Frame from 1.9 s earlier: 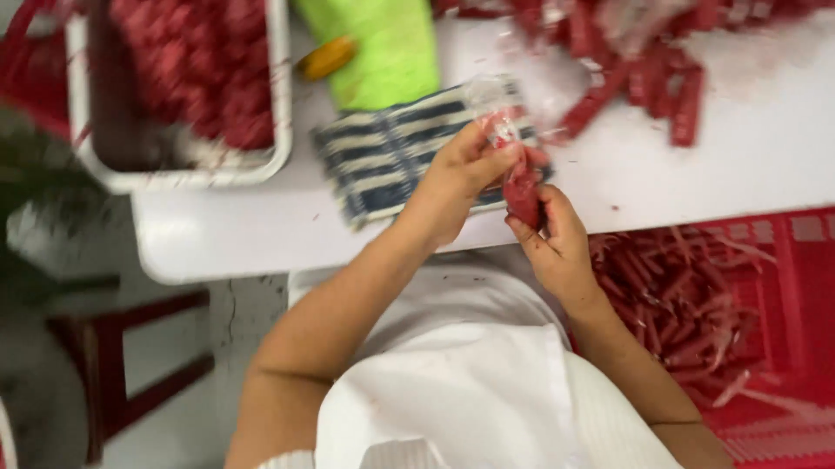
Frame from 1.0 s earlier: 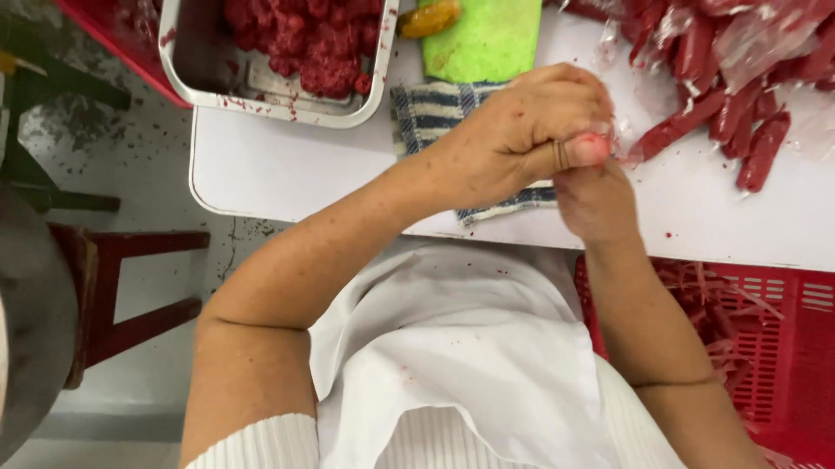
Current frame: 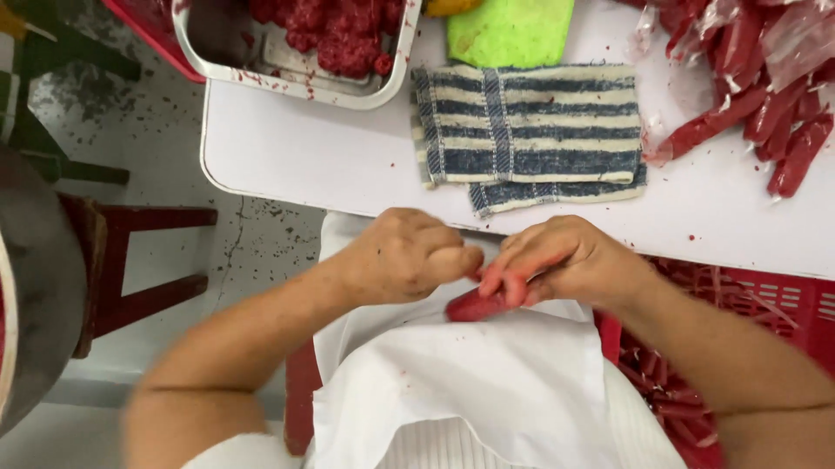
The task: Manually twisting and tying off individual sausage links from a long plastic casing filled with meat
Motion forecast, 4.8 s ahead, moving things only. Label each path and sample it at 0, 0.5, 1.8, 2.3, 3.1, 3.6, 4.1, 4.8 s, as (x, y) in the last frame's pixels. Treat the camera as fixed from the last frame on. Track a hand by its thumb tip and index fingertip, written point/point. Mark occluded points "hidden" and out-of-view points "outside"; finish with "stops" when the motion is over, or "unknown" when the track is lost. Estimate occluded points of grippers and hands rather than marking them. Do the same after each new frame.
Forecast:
red sausage in clear casing: (480, 304) (521, 93) (606, 153) (600, 191) hidden hidden hidden hidden
red sausage in clear casing: (800, 156) (800, 156) (800, 156) (800, 156) (805, 166) (615, 203) (561, 209) (566, 153)
left hand: (478, 258)/(465, 259) (526, 159)/(520, 181) (598, 190)/(602, 164) (621, 207)/(620, 201) (620, 219)/(632, 216) (690, 161)/(704, 129) (619, 96)/(589, 128) (599, 105)/(583, 133)
right hand: (517, 297)/(508, 292) (533, 140)/(534, 142) (604, 147)/(624, 130) (578, 202)/(586, 166) (804, 129)/(832, 122) (630, 179)/(616, 178) (554, 188)/(554, 224) (528, 180)/(523, 195)

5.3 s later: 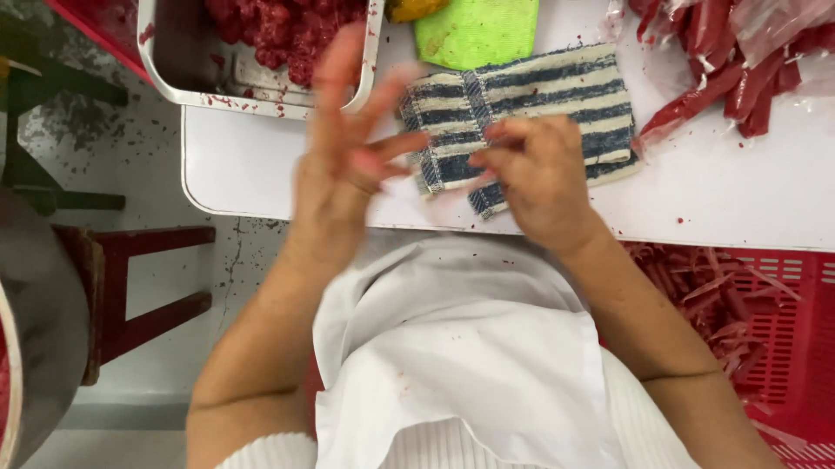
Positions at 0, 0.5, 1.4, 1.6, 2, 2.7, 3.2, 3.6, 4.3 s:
red sausage in clear casing: (493, 146) (467, 160) (456, 148) (472, 114) (497, 181) (520, 146) (536, 219) hidden hidden
red sausage in clear casing: (691, 102) (691, 102) (691, 102) (691, 102) (691, 102) (691, 102) (691, 102) (690, 103) (583, 182)
left hand: (404, 174)/(422, 139) (441, 209)/(450, 235) (497, 172)/(496, 193) (499, 160)/(497, 177) (509, 171)/(502, 187) (525, 185)/(516, 145) (538, 204)/(543, 203) (647, 156)/(667, 134) (569, 118)/(582, 76)
right hand: (485, 161)/(470, 162) (443, 218)/(441, 206) (509, 150)/(513, 142) (503, 134)/(500, 139) (509, 166)/(508, 179) (517, 145)/(530, 121) (520, 203)/(516, 173) (665, 322)/(675, 292) (654, 119)/(647, 133)

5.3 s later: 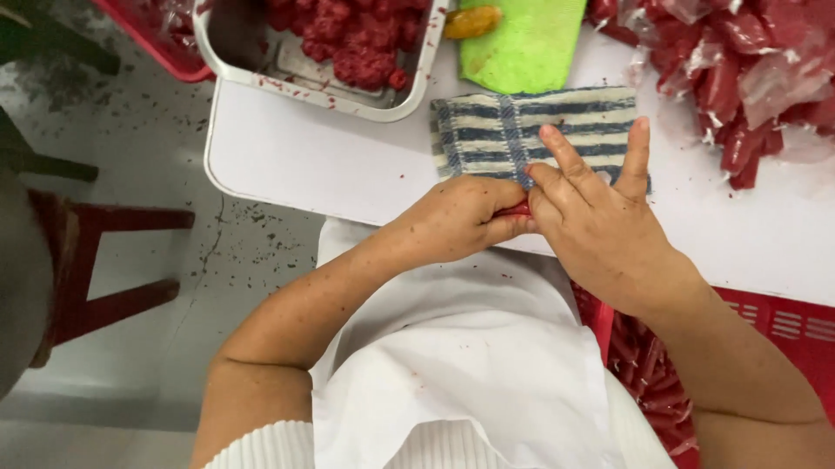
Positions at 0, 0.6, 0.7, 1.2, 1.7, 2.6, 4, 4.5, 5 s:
red sausage in clear casing: (511, 208) (414, 227) (401, 220) (289, 264) (492, 168) (562, 177) (565, 189) (593, 208) (650, 307)
left hand: (534, 224)/(502, 225) (417, 243)/(399, 238) (407, 241)/(404, 228) (287, 262)/(307, 270) (465, 195)/(455, 126) (520, 213)/(525, 239) (583, 218)/(572, 186) (631, 194)/(644, 184) (645, 233)/(671, 223)
right hand: (549, 194)/(540, 193) (461, 177)/(488, 189) (432, 175)/(454, 182) unknown

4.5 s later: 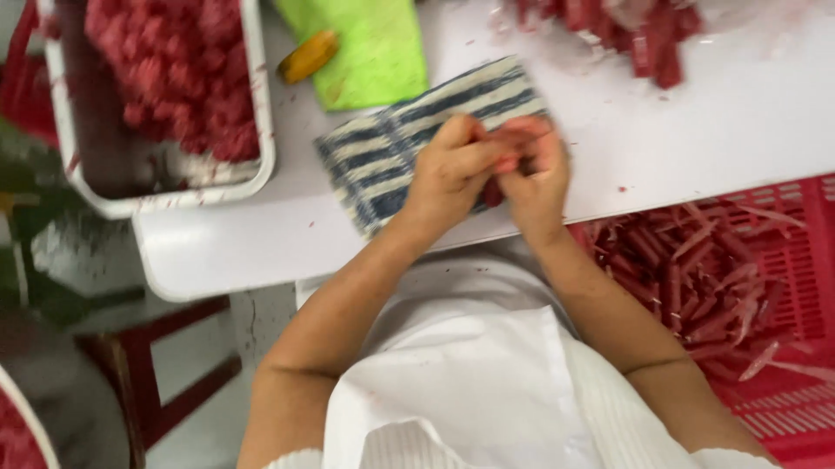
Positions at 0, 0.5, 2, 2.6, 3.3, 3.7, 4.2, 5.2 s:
red sausage in clear casing: (494, 182) (594, 262) hidden hidden hidden hidden hidden hidden
red sausage in clear casing: (647, 46) (647, 46) (465, 230) (413, 239) (390, 228) (344, 254) (223, 353) (419, 243)
left hand: (508, 161)/(514, 147) (543, 193)/(560, 175) (472, 234)/(471, 244) (410, 243)/(383, 263) (388, 255)/(367, 240) (288, 301)/(314, 274) (184, 366)/(205, 365) (392, 167)/(409, 187)
right hand: (491, 152)/(511, 133) (585, 262)/(578, 250) (535, 133)/(516, 157) (428, 210)/(440, 224) (366, 211)/(379, 220) (337, 185)/(380, 203) (355, 94)/(317, 70) (416, 210)/(425, 227)

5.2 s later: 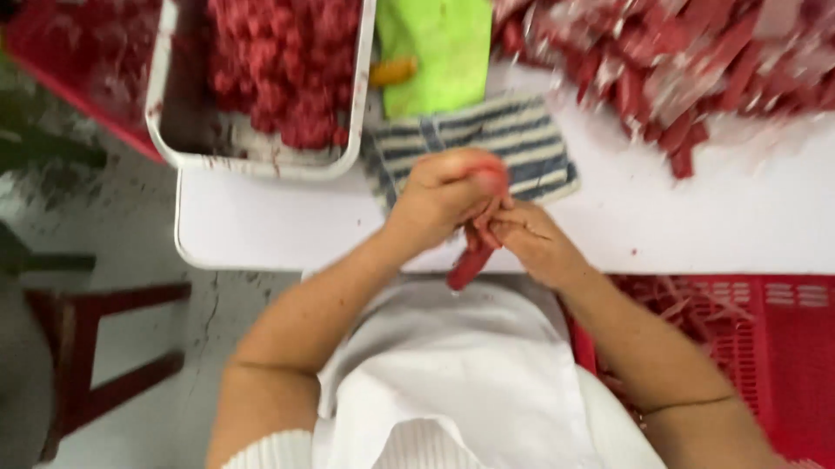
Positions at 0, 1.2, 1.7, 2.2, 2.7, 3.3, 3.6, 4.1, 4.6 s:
red sausage in clear casing: (472, 261) (486, 184) (490, 208) (485, 190) (568, 260) hidden hidden hidden hidden
red sausage in clear casing: hidden hidden hidden hidden hidden (685, 45) (533, 211) (464, 195) (428, 223)
left hand: (497, 183)/(506, 204) (517, 223)/(514, 249) (511, 245)/(496, 198) (496, 218)/(479, 186) (555, 180)/(548, 185) (646, 76)/(657, 81) (518, 114)/(518, 82) (474, 204)/(468, 201) (441, 229)/(422, 235)
right hand: (491, 228)/(489, 246) (519, 202)/(521, 208) (503, 204)/(495, 216) (488, 198)/(508, 174) (558, 254)/(537, 265) (649, 89)/(672, 30) (603, 97)/(581, 123) (524, 168)/(560, 92) (452, 197)/(461, 214)

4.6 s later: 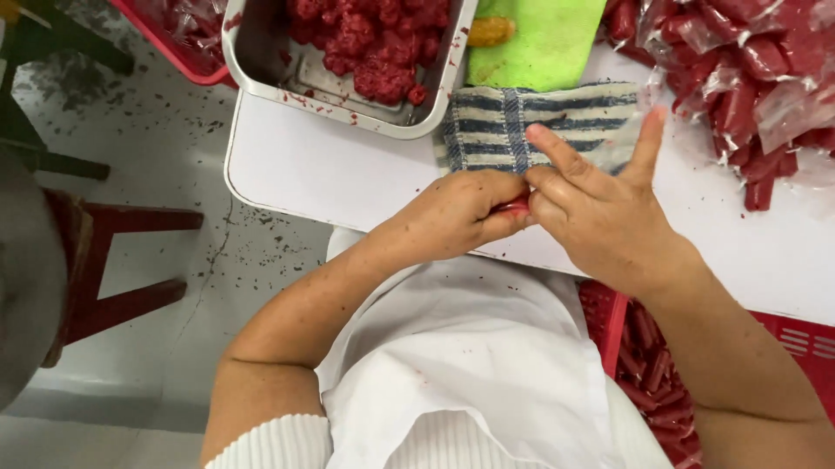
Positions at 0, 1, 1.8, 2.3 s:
red sausage in clear casing: (513, 206) (369, 247) (588, 201) (577, 185)
left hand: (530, 215)/(505, 217) (371, 251)/(386, 258) (634, 164)/(631, 166) (541, 216)/(542, 248)
right hand: (546, 184)/(546, 203) (428, 17)/outside (585, 195)/(575, 212) (531, 221)/(534, 217)

